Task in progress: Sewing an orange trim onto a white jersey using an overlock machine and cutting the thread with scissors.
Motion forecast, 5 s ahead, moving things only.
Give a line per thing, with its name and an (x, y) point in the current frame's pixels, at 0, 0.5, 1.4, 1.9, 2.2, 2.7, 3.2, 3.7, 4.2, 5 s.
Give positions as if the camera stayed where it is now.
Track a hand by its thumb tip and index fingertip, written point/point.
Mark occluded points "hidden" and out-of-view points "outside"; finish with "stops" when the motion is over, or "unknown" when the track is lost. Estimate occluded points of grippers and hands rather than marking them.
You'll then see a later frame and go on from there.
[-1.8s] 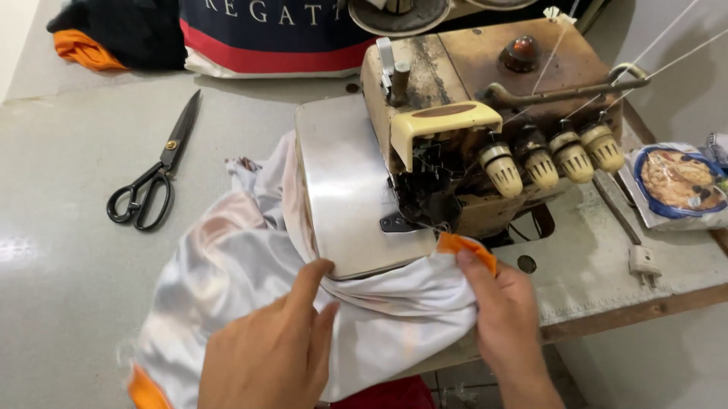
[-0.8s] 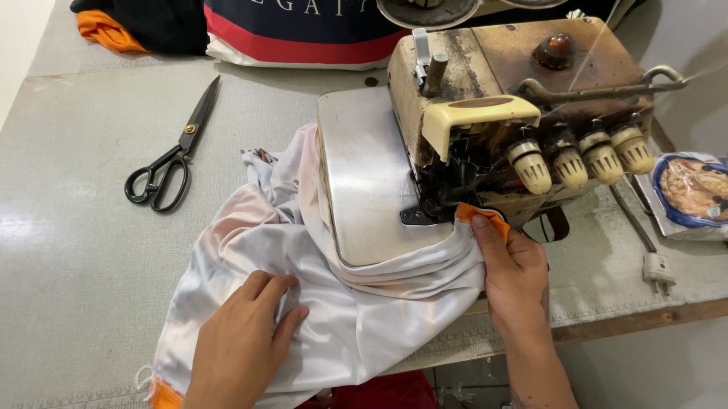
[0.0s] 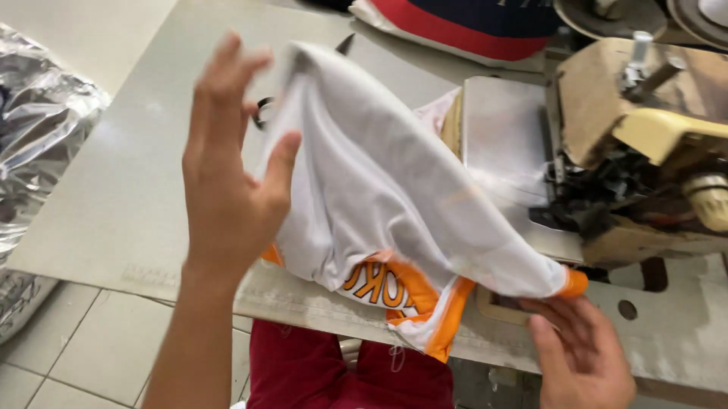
white jersey with orange trim: (381, 199) (335, 241) (383, 237) (420, 226) (426, 222) (445, 217) (456, 213) (451, 213) (450, 216) (422, 247)
left hand: (290, 135)/(267, 59) (326, 284)/(329, 289) (339, 167)/(340, 177) (563, 258)/(588, 251) (581, 262)/(578, 233) (583, 255)/(599, 241) (590, 264)/(592, 245) (581, 250)/(583, 227) (577, 246)/(577, 222) (508, 390)/(499, 345)
right hand: (539, 308)/(562, 288) (385, 353)/(374, 334) (395, 237)/(405, 234) (556, 296)/(552, 255) (571, 284)/(575, 238) (566, 273)/(562, 233) (564, 283)/(556, 241) (566, 269)/(567, 250) (563, 263)/(573, 271) (541, 295)/(556, 292)

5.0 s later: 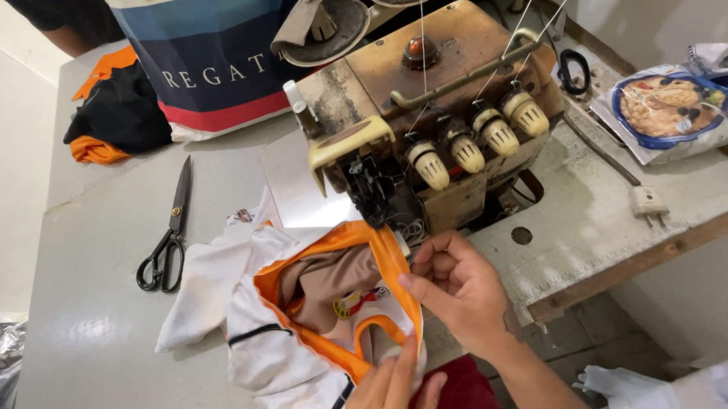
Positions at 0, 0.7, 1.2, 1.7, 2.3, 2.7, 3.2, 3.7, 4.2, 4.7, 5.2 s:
white jersey with orange trim: (290, 304) (296, 314) (278, 293) (273, 270) (287, 266) (299, 288) (305, 284) (286, 271) (261, 261) (291, 260) (314, 274)
left hand: (441, 368)/(414, 333) (435, 377)/(425, 388) (378, 271)/(372, 244) (361, 216)/(357, 197) (390, 350)/(360, 336) (411, 392)/outside (476, 376)/(442, 395) (376, 260)/(364, 234) (333, 188)/(340, 172) (398, 357)/(366, 359) (436, 374)/(416, 380)
right hand: (405, 277)/(420, 264) (413, 281)/(397, 273) (426, 303)/(425, 303) (407, 278)/(410, 280) (408, 268)/(405, 268) (403, 274)/(387, 282) (413, 311)/(413, 316) (431, 323)/(433, 330) (392, 265)/(399, 285) (491, 226)/(508, 202) (403, 299)/(393, 297)

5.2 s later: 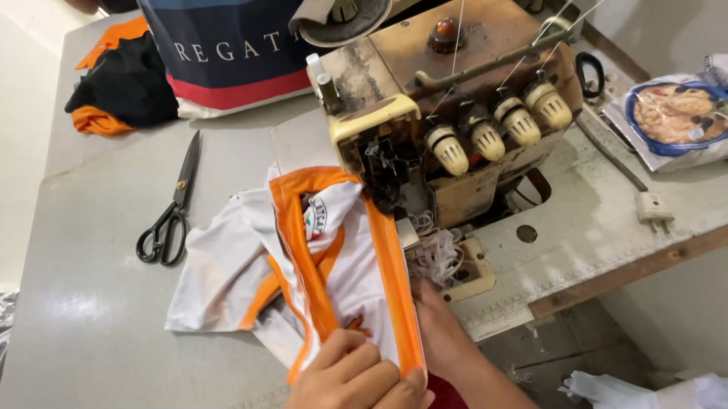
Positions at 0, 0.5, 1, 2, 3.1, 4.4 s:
white jersey with orange trim: (313, 267) (293, 259) (269, 247) (303, 284) (262, 246) (296, 270)
left hand: (433, 376)/(412, 381) (384, 265)/(372, 239) (356, 213)/(353, 184) (415, 365)/(406, 399) (342, 182)/(338, 152) (435, 360)/(451, 355)
right hand: (400, 298)/(390, 295) (421, 296)/(420, 298) (395, 270)/(397, 279) (422, 283)/(409, 287) (389, 246)/(411, 276) (398, 274)/(398, 277)

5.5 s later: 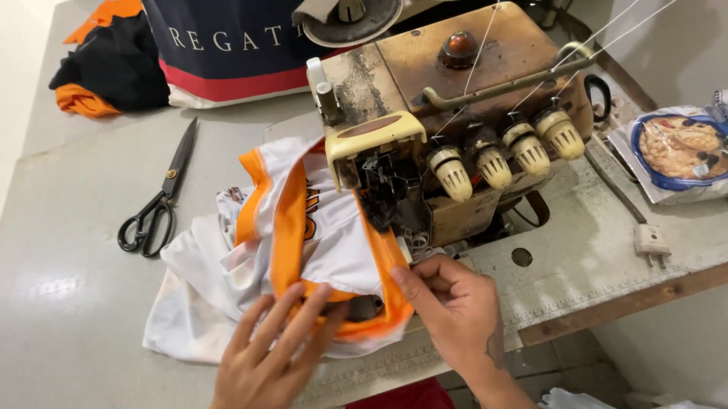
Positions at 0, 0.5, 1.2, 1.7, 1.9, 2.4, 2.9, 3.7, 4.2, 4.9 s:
white jersey with orange trim: (284, 256) (266, 284) (293, 297) (291, 287) (276, 291) (252, 271) (275, 254) (294, 278) (272, 267) (268, 243)
left hand: (343, 337)/(341, 304) (164, 280)/(177, 271) outside (420, 356)/(415, 351) (381, 275)/(371, 264) (351, 220)/(355, 194) (367, 356)/(343, 345) (410, 370)/(402, 380) (368, 259)/(363, 229) (376, 272)/(367, 243)
right hand: (398, 275)/(402, 289) (400, 322)/(389, 313) (418, 279)/(417, 247) (420, 329)/(422, 334) (423, 339)/(434, 350) (389, 296)/(389, 299) (401, 270)/(404, 293) (401, 332)/(408, 342) (403, 329)/(400, 335) (411, 287)/(416, 312)

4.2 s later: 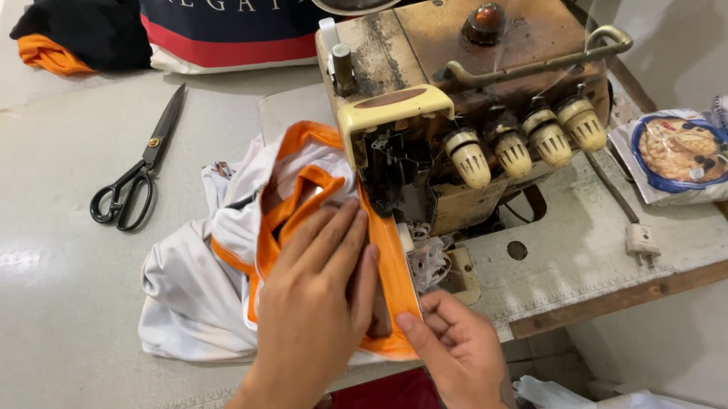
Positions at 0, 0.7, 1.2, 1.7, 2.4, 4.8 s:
white jersey with orange trim: (262, 250) (258, 224) (252, 225) (244, 198) (251, 226) (193, 272)
left hand: (374, 244)/(369, 212) (382, 258)/(373, 227) (326, 282)/(362, 260) (327, 207)/(354, 177) (156, 182)/(125, 178) (152, 172)/(165, 184)
right hand: (400, 317)/(396, 323) (411, 275)/(415, 301) (425, 280)/(431, 311) (426, 212)/(428, 241) (472, 304)/(462, 319) unknown

